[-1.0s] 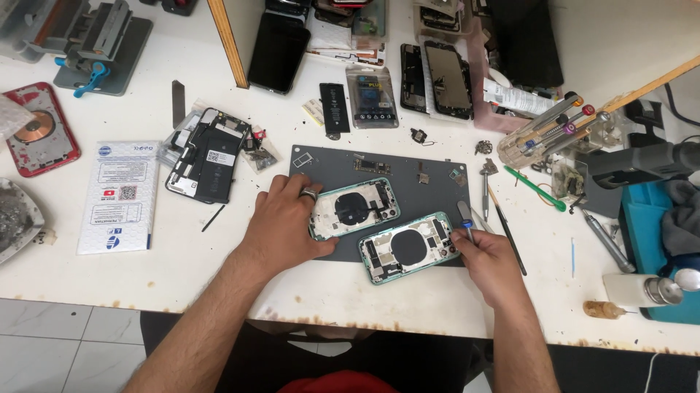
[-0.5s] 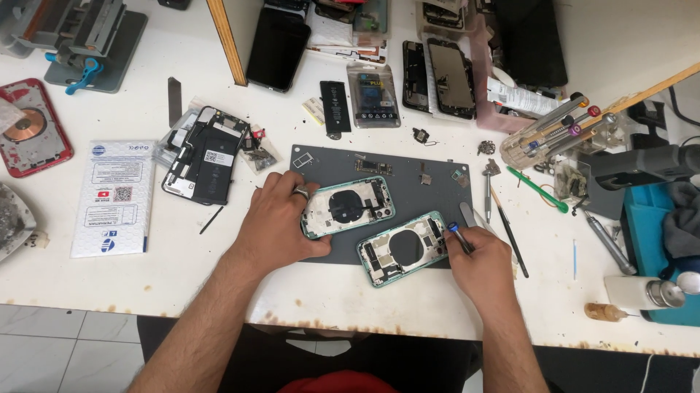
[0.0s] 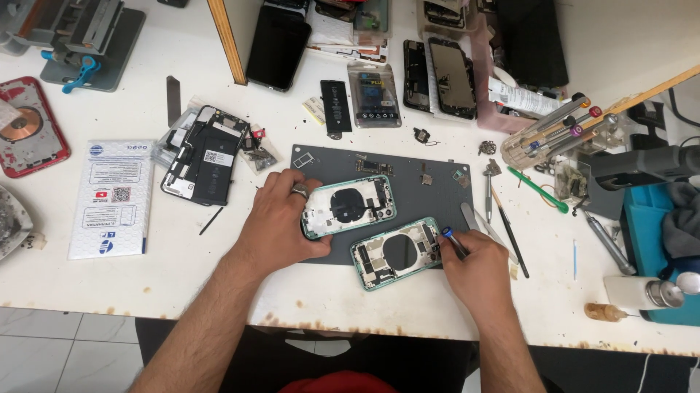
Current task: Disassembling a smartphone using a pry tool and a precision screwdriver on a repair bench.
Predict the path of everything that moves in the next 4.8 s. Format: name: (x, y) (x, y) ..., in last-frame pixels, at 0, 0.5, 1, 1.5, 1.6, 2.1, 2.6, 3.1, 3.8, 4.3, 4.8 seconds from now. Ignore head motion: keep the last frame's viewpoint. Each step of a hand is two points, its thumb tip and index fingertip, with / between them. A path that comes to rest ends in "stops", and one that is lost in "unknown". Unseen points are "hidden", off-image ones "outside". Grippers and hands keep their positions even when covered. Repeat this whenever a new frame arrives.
green phone housing with black charging coil: (349, 205) (353, 202) (361, 201) stops
blue-capped precision screwdriver: (455, 242) (461, 214) (441, 188) (431, 194) (429, 193) (433, 194) (427, 193) (425, 193) stops
left hand: (329, 239)/(314, 192) (321, 228)/(328, 175) (326, 221)/(338, 183) (329, 220)/(338, 181) stops
right hand: (451, 241)/(445, 241) (460, 226)/(458, 212) (432, 200)/(439, 175) (417, 205)/(444, 173) (417, 205)/(440, 174) (419, 204)/(445, 175) (416, 202)/(438, 174) (416, 202)/(437, 174) (413, 204)/(426, 178) stops

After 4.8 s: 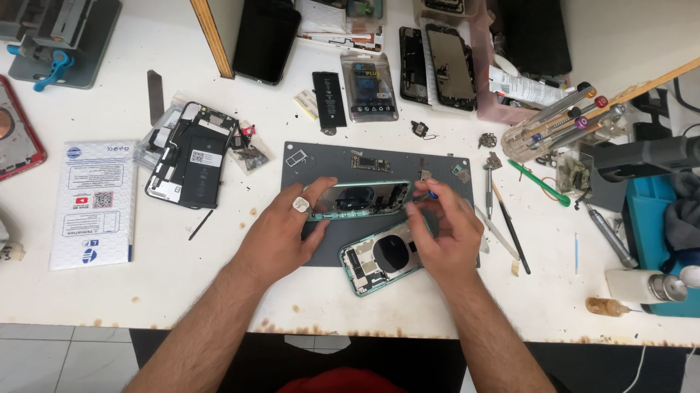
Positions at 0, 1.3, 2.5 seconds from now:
blue-capped precision screwdriver: (421, 196) (421, 194) (482, 200)
right hand: (410, 206)/(429, 180) (409, 209)/(436, 172) (474, 207)/(471, 196)

